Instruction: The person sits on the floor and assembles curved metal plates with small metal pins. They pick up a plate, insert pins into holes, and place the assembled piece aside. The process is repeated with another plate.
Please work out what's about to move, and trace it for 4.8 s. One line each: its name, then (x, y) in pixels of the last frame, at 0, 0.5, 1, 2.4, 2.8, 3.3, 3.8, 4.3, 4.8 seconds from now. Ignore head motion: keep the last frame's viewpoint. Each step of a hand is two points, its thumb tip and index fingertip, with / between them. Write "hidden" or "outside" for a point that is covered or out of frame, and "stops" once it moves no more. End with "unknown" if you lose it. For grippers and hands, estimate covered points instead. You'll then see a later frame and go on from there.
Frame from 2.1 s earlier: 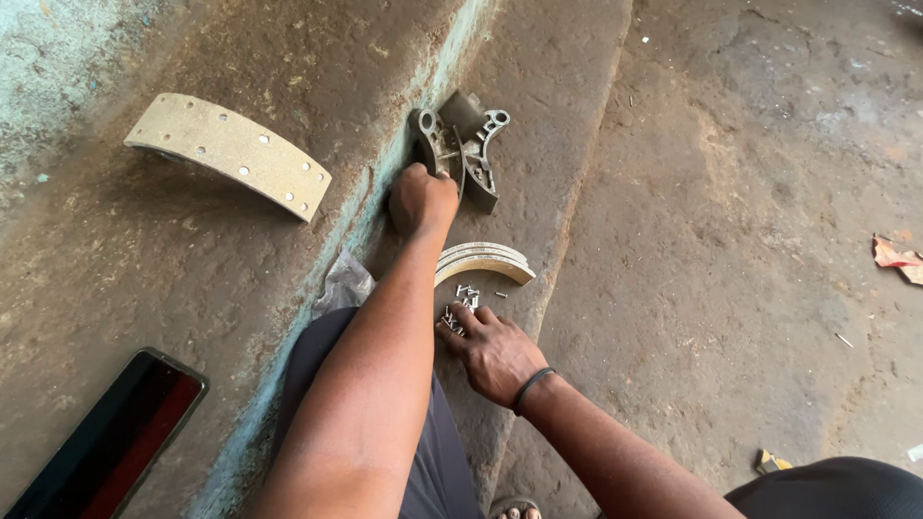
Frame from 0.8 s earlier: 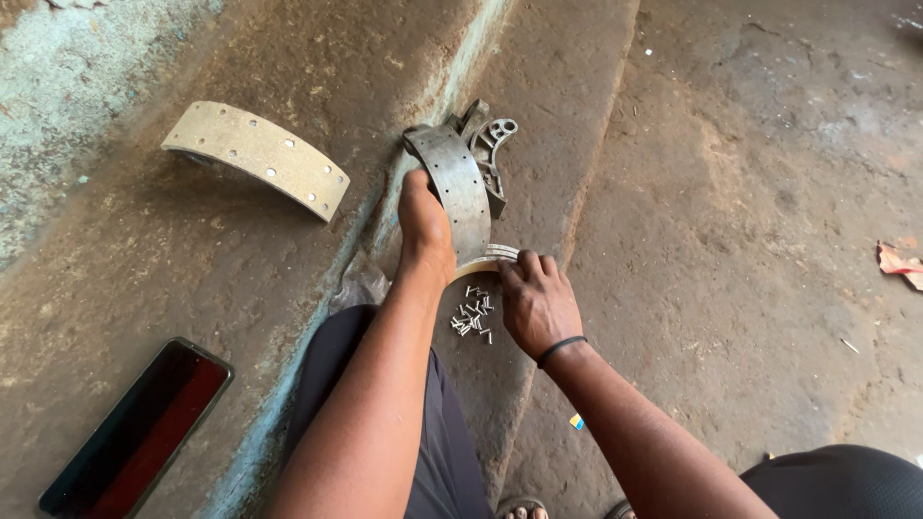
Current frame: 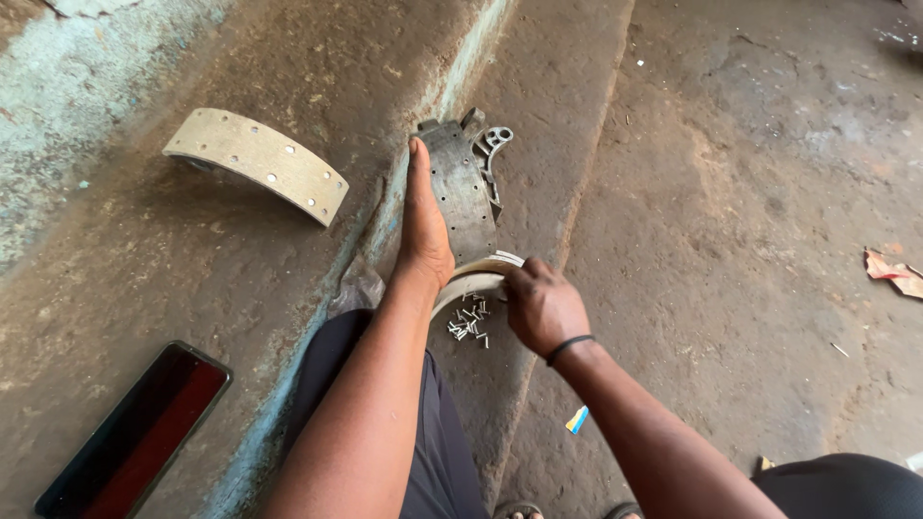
curved grey metal brake shoe: (461, 193) (504, 211) (534, 311) (510, 196) (503, 193) (502, 189) (484, 195) (439, 183) hidden
curved beige perforated brake lining: (467, 287) (599, 246) (571, 294) (535, 226) (529, 226) (528, 222) (522, 207) (481, 218) (479, 219)
left hand: (411, 146)/(417, 142) (472, 158)/(478, 163) (590, 255)/(616, 257) (565, 249)/(568, 229) (557, 247)/(560, 224) (554, 243)/(559, 225) (540, 216)/(552, 217) (486, 198)/(491, 194) (444, 154)/(474, 151)
right hand: (509, 287)/(510, 281) (634, 222)/(633, 218) (633, 253)/(595, 213) (539, 300)/(578, 223) (533, 296)/(575, 223) (532, 292)/(574, 221) (522, 276)/(561, 206) (501, 312)/(496, 301) (485, 325)/(463, 311)

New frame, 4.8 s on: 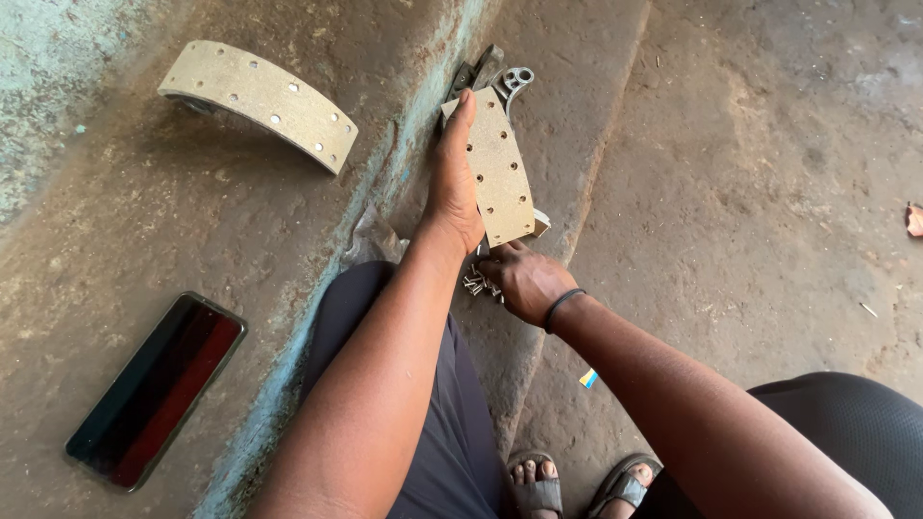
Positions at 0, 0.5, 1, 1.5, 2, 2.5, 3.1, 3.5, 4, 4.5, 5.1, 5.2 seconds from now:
curved grey metal brake shoe: hidden hidden hidden (509, 162) (541, 115) (550, 118) (554, 122) (543, 193) (556, 187) (566, 188) stops
curved beige perforated brake lining: (496, 169) (501, 169) (498, 165) (538, 182) (556, 188) (564, 187) (562, 197) (570, 197) (603, 182) (605, 195) stops
small metal rivet pin: hidden hidden hidden (562, 177) (583, 151) (588, 153) (582, 162) (586, 150) (592, 145) stops
left hand: (460, 96)/(492, 95) (468, 99)/(496, 96) (472, 100)/(505, 99) (532, 127)/(561, 141) (564, 165)/(581, 160) (573, 189)/(582, 161) (575, 181)/(588, 158) (551, 150)/(590, 155) (518, 124)/(574, 134) (535, 129)/(596, 135) (540, 133)/(595, 139) (570, 149)/(602, 153)
right hand: (500, 282)/(477, 267) (502, 279)/(494, 270) (539, 243)/(543, 244) (573, 176)/(568, 170) (597, 149)/(592, 139) (599, 157)/(597, 156) (589, 158)/(589, 162) (592, 148)/(598, 139) (585, 163)/(604, 119) (598, 174)/(595, 133) stops

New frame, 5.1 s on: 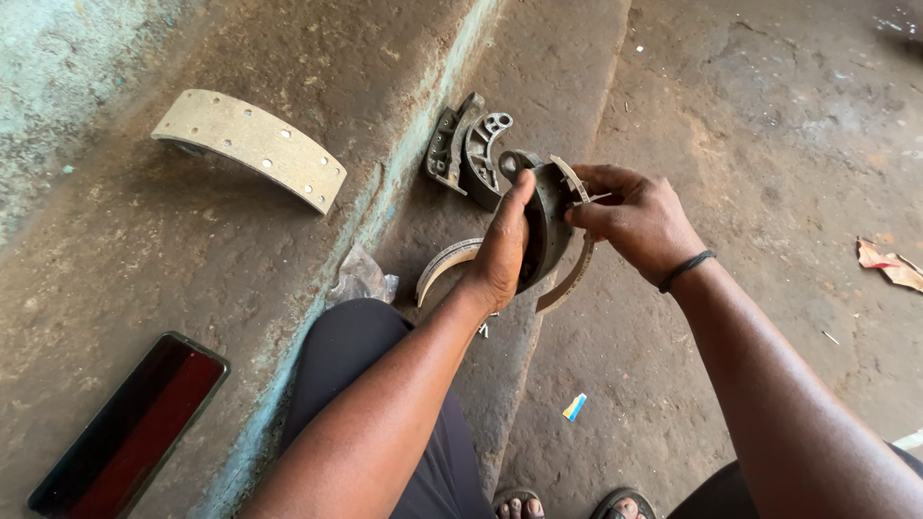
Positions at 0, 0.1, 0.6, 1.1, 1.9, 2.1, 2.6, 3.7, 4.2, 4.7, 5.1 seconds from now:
curved grey metal brake shoe: (545, 221) (544, 224) (534, 219) (543, 217) (528, 243) (527, 241) hidden hidden hidden hidden (518, 218)
curved beige perforated brake lining: (584, 235) (585, 239) (566, 245) (576, 229) (549, 222) (545, 219) (495, 201) (505, 202) (499, 205) (523, 221) (544, 240)
small metal rivet pin: (571, 183) (567, 183) (547, 188) hidden hidden hidden hidden hidden hidden (529, 167) hidden
left hand: (519, 175)/(570, 180) (548, 190)/(577, 193) (541, 216)/(559, 202) (539, 208)/(565, 196) (505, 169)/(559, 178) (499, 169)/(549, 174) (488, 153)/(504, 160) (463, 142)/(505, 137) (454, 143)/(489, 135) (474, 155)/(530, 166) (494, 170)/(558, 190)
right hand: (574, 214)/(568, 177) (578, 215)/(571, 179) (562, 228)/(553, 186) (565, 215)/(573, 170) (529, 230)/(555, 176) (522, 228)/(549, 177) (581, 203)/(580, 196) (497, 307)/(497, 303) (497, 319)/(498, 313) (563, 220)/(557, 209) (554, 207)/(551, 202)

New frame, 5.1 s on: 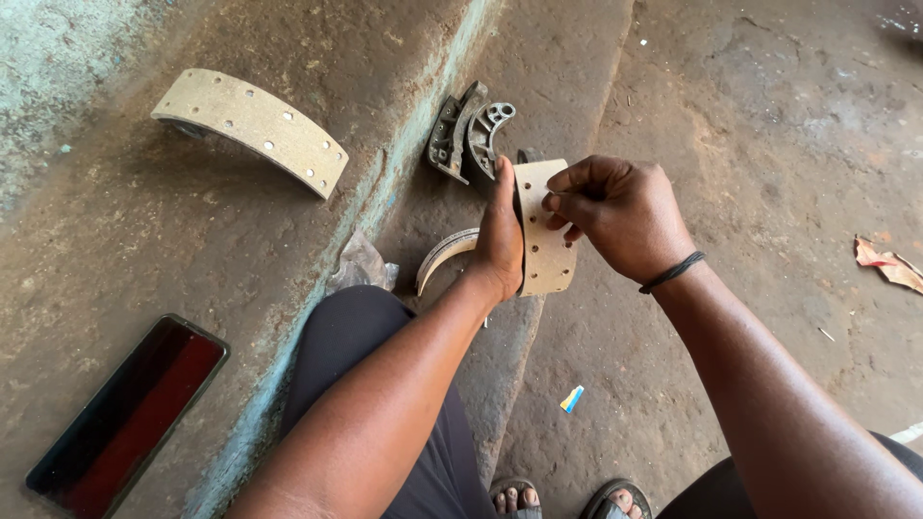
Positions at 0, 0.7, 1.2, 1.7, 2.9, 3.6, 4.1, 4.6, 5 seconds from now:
curved grey metal brake shoe: (519, 209) (553, 165) (546, 163) hidden hidden hidden hidden hidden hidden
curved beige perforated brake lining: (545, 231) (561, 240) (552, 242) (531, 225) (504, 186) (523, 199) (512, 199) (501, 196) (503, 193)
small metal rivet pin: hidden hidden hidden hidden (514, 133) (542, 154) (518, 141) (498, 136) (499, 134)
small metal rivet pin: hidden hidden hidden hidden hidden (542, 193) (527, 173) (510, 161) (511, 160)
left hand: (496, 160)/(560, 181) (532, 172)/(583, 186) (522, 165)/(578, 180) (505, 155)/(552, 175) (459, 127)/(505, 124) (500, 134)/(542, 159) (486, 129)/(526, 152) (458, 124)/(494, 128) (448, 123)/(496, 123)
right hand: (556, 197)/(554, 192) (556, 202)/(558, 192) (549, 192)/(556, 168) (529, 213)/(517, 188) (546, 230)/(544, 231) (553, 197)/(549, 191) (563, 179)/(567, 188) (491, 331)/(491, 325) (494, 305)/(497, 303)

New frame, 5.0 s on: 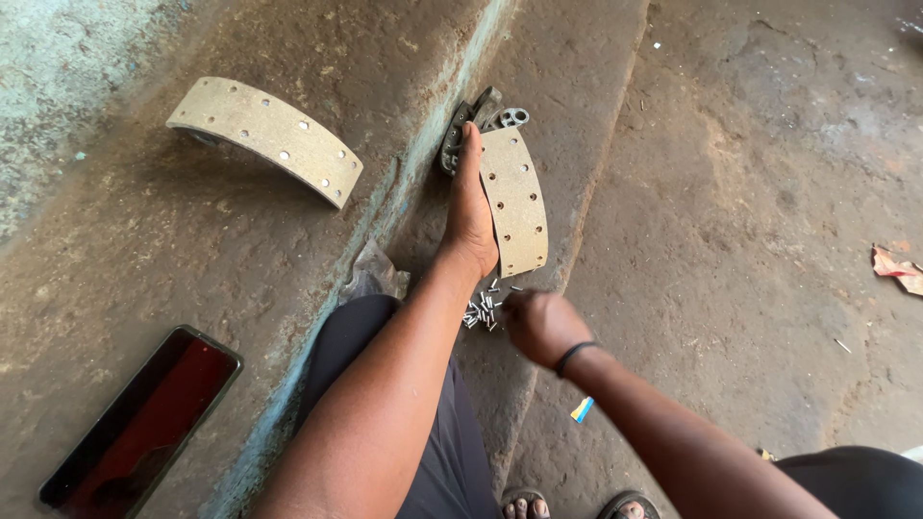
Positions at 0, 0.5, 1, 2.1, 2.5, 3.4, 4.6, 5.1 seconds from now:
curved beige perforated brake lining: (516, 200) (537, 213) (546, 220) (536, 194) (503, 203) (518, 202) stops
small metal rivet pin: (513, 141) (550, 159) (566, 168) (539, 156) (497, 142) hidden hidden hidden
small metal rivet pin: hidden (542, 192) (537, 209) (491, 191) (475, 185) hidden (489, 170) (485, 169)
left hand: (463, 130)/(509, 129) (495, 144)/(548, 150) (512, 147)/(565, 160) (478, 155)/(539, 153) (454, 134)/(502, 131) (498, 152)/(515, 154) (471, 130)/(508, 126) (479, 129)/(516, 134)
right hand: (505, 312)/(507, 310) (554, 201)/(551, 192) (546, 214)/(548, 207) (529, 240)/(527, 200) (551, 243)/(549, 244) (496, 324)/(501, 324) (489, 319)/(488, 315) (561, 214)/(565, 211)

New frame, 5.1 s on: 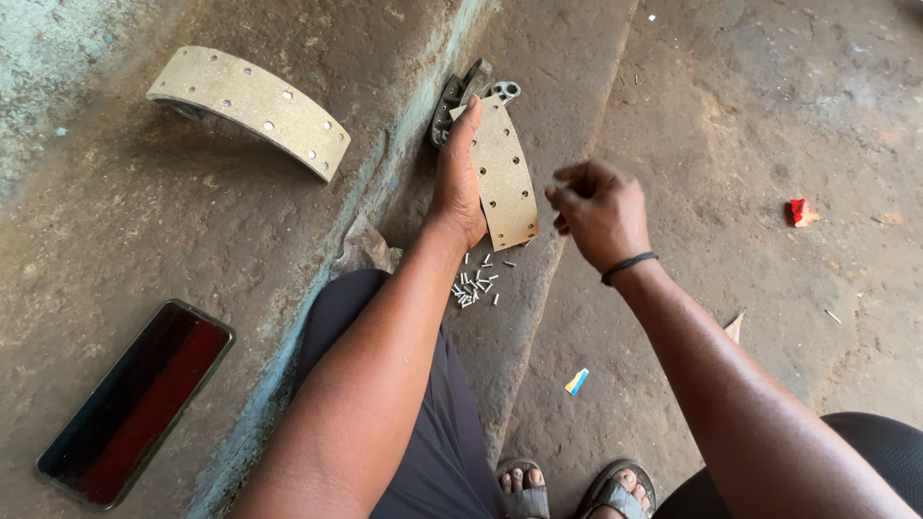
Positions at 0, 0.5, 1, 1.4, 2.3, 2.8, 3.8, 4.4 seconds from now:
curved beige perforated brake lining: (503, 173) (510, 178) (507, 176) (521, 184) (527, 187) (527, 190) (507, 170) (511, 176)
small metal rivet pin: hidden hidden hidden (522, 119) (537, 126) (538, 128) (505, 104) (514, 114)
small metal rivet pin: (508, 131) (521, 154) (519, 152) (530, 144) (543, 154) (545, 158) (514, 132) (523, 143)
small metal rivet pin: (476, 143) (484, 146) (491, 148) (497, 151) (509, 157) hidden hidden (490, 150)
small metal rivet pin: (551, 186) (535, 186) (535, 185) (547, 175) (543, 184) (543, 191) (521, 163) (528, 173)
left hand: (469, 101)/(507, 107) (498, 128)/(519, 142) (492, 120)/(520, 141) (480, 109)/(528, 120) (493, 116)/(544, 132) (518, 121)/(548, 139) (480, 104)/(511, 102) (479, 107)/(517, 111)
right hand: (553, 188)/(557, 185) (546, 179)/(540, 172) (553, 186)/(544, 180) (556, 179)/(551, 167) (554, 181)/(552, 175) (550, 187)/(551, 181) (506, 305)/(499, 304) (568, 206)/(561, 201)

